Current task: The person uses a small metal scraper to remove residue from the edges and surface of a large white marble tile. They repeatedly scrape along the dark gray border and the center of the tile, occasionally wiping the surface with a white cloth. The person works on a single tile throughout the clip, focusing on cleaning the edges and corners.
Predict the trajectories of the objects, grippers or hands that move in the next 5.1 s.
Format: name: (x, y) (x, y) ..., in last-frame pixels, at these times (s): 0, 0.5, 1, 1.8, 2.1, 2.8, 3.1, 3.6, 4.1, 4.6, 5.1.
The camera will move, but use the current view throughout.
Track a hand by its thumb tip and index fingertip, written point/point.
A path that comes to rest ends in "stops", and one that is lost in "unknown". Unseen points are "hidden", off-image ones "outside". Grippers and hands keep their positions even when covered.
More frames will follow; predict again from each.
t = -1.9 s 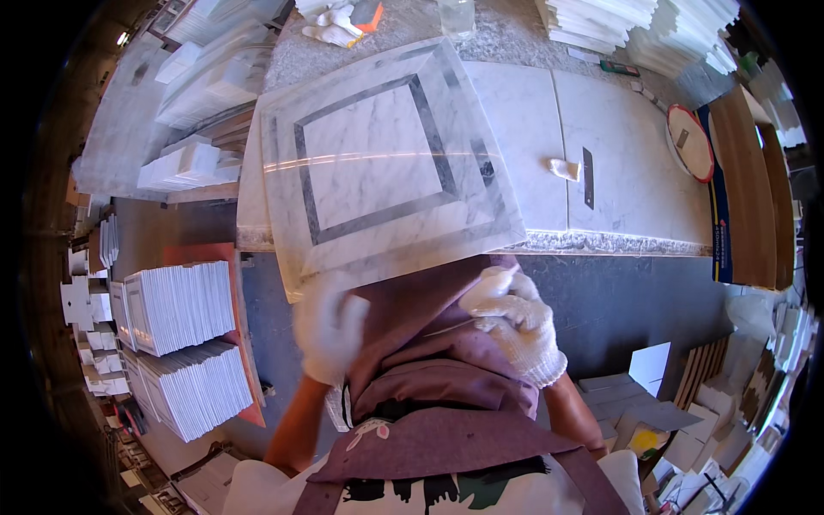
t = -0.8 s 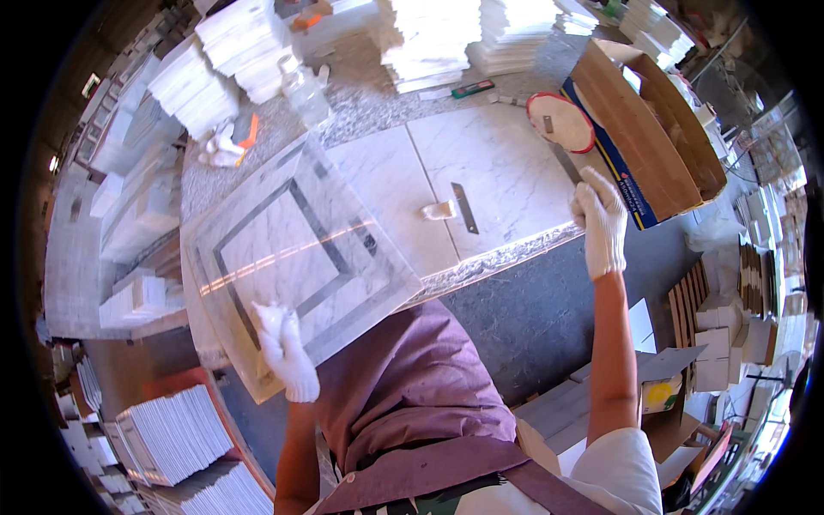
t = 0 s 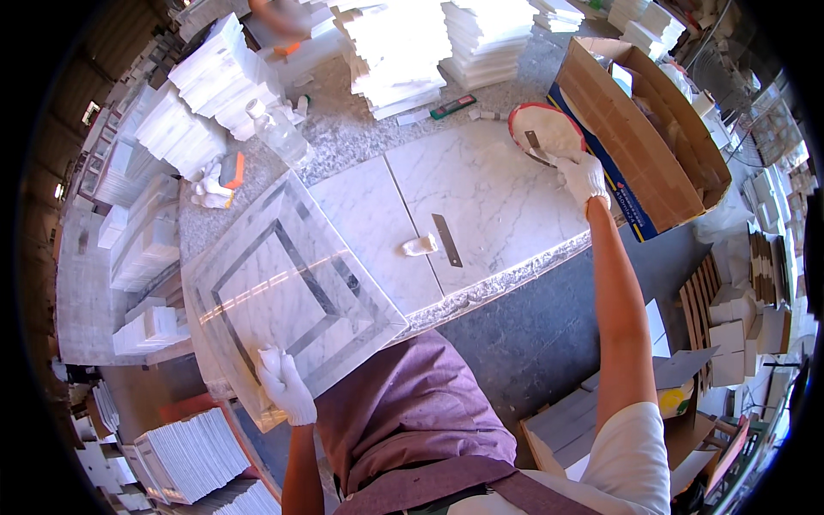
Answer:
small metal scraper blade: (543, 160) (543, 156) (494, 199) (381, 304) (380, 304) (370, 306) (365, 307) (383, 294) (572, 158) (576, 145) (567, 145)
small white glue squeeze bottle: (270, 360) (272, 363) (280, 358) (292, 354) (292, 354) (293, 353) (295, 353) (294, 356) (288, 362) stops
left hand: (283, 357)/(263, 347) (285, 358)/(268, 348) (293, 354)/(277, 346) (305, 352)/(286, 344) (307, 352)/(286, 343) (307, 352)/(286, 342) (309, 352)/(288, 343) (309, 353)/(288, 344) (300, 359)/(283, 347) stops
right hand: (557, 159)/(551, 158) (561, 157)/(555, 160) (515, 206)/(510, 199) (401, 307)/(400, 297) (400, 306)/(400, 296) (390, 304)/(389, 291) (385, 305)/(385, 294) (403, 309)/(397, 306) (583, 179)/(584, 166) (580, 142)/(583, 146) (569, 144)/(566, 151)

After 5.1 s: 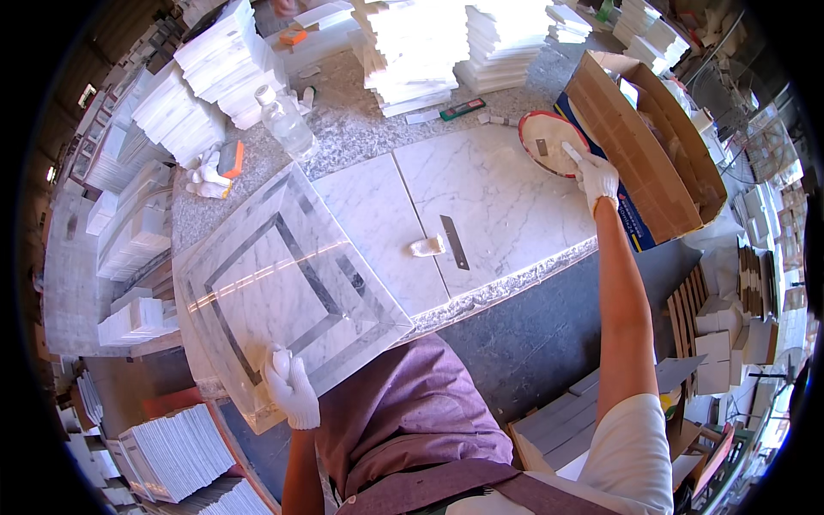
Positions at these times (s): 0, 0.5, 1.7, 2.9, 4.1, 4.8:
small metal scraper blade: (573, 154) (570, 161) (383, 306) (379, 325) (361, 313) (362, 317)
small white glue squeeze bottle: (281, 363) hidden (298, 353) (301, 338) stops
left hand: (294, 361)/(274, 348) (299, 360)/(284, 351) (311, 352)/(291, 341) (313, 340)/(294, 327) stops
right hand: (575, 154)/(571, 160) (581, 176)/(575, 169) (405, 316)/(404, 300) (384, 333)/(375, 310) (374, 326)/(366, 305) (374, 325)/(362, 306)

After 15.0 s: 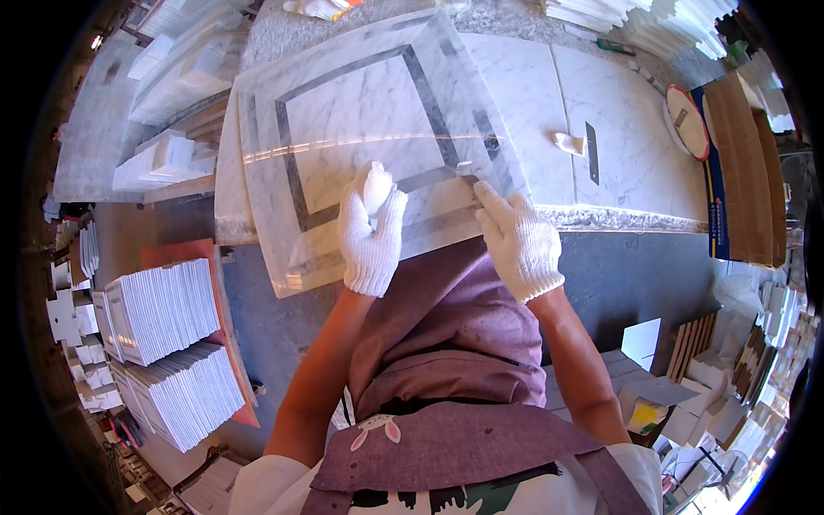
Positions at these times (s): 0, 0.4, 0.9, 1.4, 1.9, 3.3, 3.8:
small metal scraper blade: (472, 185) (514, 154) (516, 125) (518, 125) (518, 125) (519, 126) (536, 126)
small white glue squeeze bottle: (376, 188) (385, 176) (413, 176) (417, 176) (422, 176) (422, 173) (468, 64)
left hand: (398, 192)/(374, 168) (394, 185)/(380, 155) (391, 183)/(398, 149) (394, 183)/(404, 153) (393, 184)/(413, 154) (392, 182)/(410, 152) (472, 87)/(464, 71)
right hand: (483, 213)/(484, 185) (523, 183)/(525, 158) (522, 149)/(526, 125) (523, 150)/(527, 126) (523, 150)/(529, 127) (523, 150)/(528, 127) (535, 157)/(546, 129)

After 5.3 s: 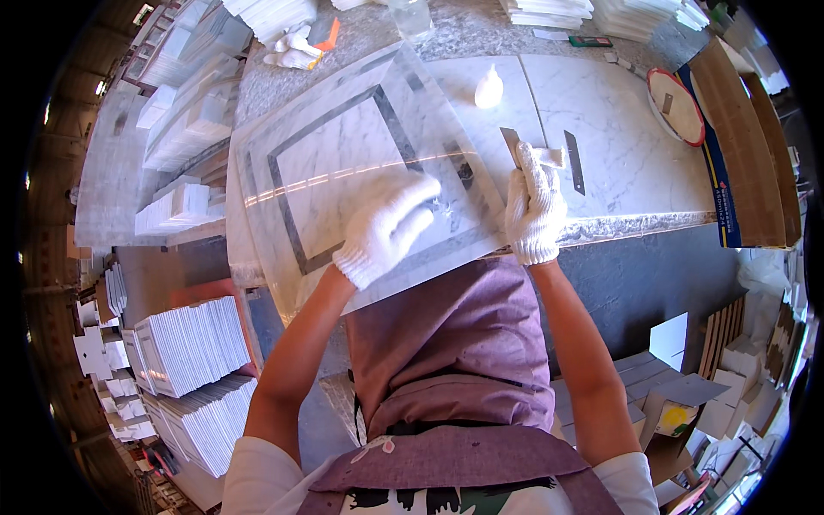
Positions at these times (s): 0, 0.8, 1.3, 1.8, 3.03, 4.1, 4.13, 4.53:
small metal scraper blade: (512, 144) (516, 145) (631, 225) (581, 228) (592, 237) (493, 273) (494, 267) (480, 258)
left hand: (427, 222)/(436, 194) (440, 242)/(439, 197) (416, 216)/(396, 173) (484, 285)/(493, 233) (499, 323)/(520, 289) (459, 325)/(452, 315) (457, 322)/(453, 309) (478, 307)/(478, 285)
right hand: (520, 174)/(523, 147) (522, 175)/(524, 149) (622, 243)/(618, 228) (584, 258)/(576, 246) (590, 278)/(585, 250) (503, 310)/(500, 278) (502, 306)/(499, 275) (489, 297)/(485, 266)

